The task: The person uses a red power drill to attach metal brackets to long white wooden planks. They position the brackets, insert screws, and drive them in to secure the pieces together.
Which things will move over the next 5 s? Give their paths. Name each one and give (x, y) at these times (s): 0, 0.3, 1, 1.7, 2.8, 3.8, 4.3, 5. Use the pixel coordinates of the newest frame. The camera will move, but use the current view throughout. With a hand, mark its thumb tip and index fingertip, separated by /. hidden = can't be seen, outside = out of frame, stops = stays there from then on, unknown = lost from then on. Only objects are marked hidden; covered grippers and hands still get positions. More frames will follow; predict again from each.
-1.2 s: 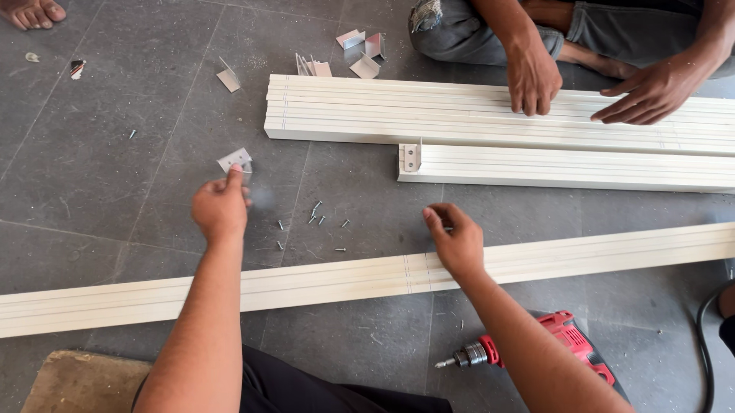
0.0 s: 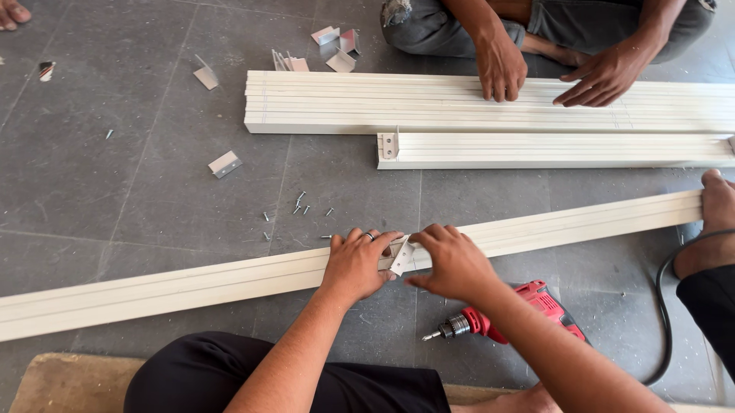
metal angle bracket: (401, 257) (397, 254) (401, 199) (396, 214) (402, 254) stops
left hand: (394, 281)/(399, 234) (401, 281)/(394, 236) (371, 233)/(346, 184) (385, 250)/(375, 201) (399, 282)/(388, 236) (401, 282)/(389, 237) (400, 285)/(389, 230) (294, 212)/(279, 195)
right hand: (408, 281)/(412, 239) (414, 275)/(404, 236) (401, 202)/(408, 199) (399, 215)/(399, 203) (411, 275)/(400, 237) (411, 275)/(401, 236) (426, 259)/(423, 227) (517, 270)/(526, 294)

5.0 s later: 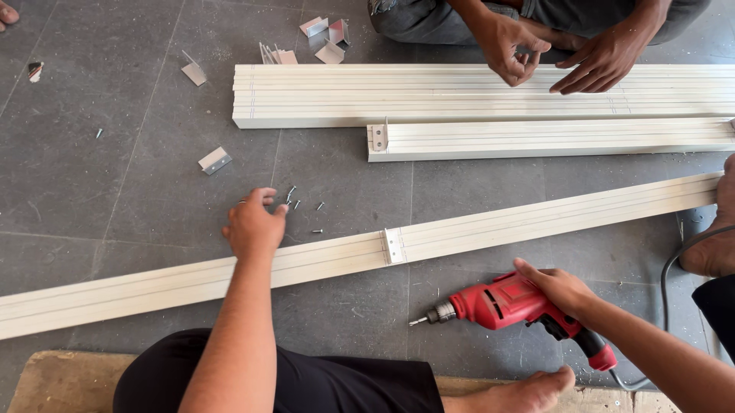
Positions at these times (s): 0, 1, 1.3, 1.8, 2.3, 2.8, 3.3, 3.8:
red power drill: (517, 303) (562, 181) (468, 197) (436, 202) (505, 208) (522, 221) (506, 221) (521, 223)
small silver screw: (296, 204) (315, 187) (325, 177) (332, 178) (363, 192) (391, 200) (385, 204) (399, 215)
left hand: (286, 207)/(271, 189) (317, 184)/(313, 179) (322, 176)/(330, 172) (322, 177)/(331, 172) (355, 196)/(362, 192) (396, 279)/(375, 220) (397, 276)/(381, 230) (395, 276)/(381, 231)
right hand: (513, 261)/(523, 285) (610, 222)/(544, 179) (505, 219)/(475, 176) (473, 227)/(459, 212) (541, 205)/(517, 207) (555, 223)/(548, 223) (545, 226)/(538, 225) (553, 238)/(557, 228)

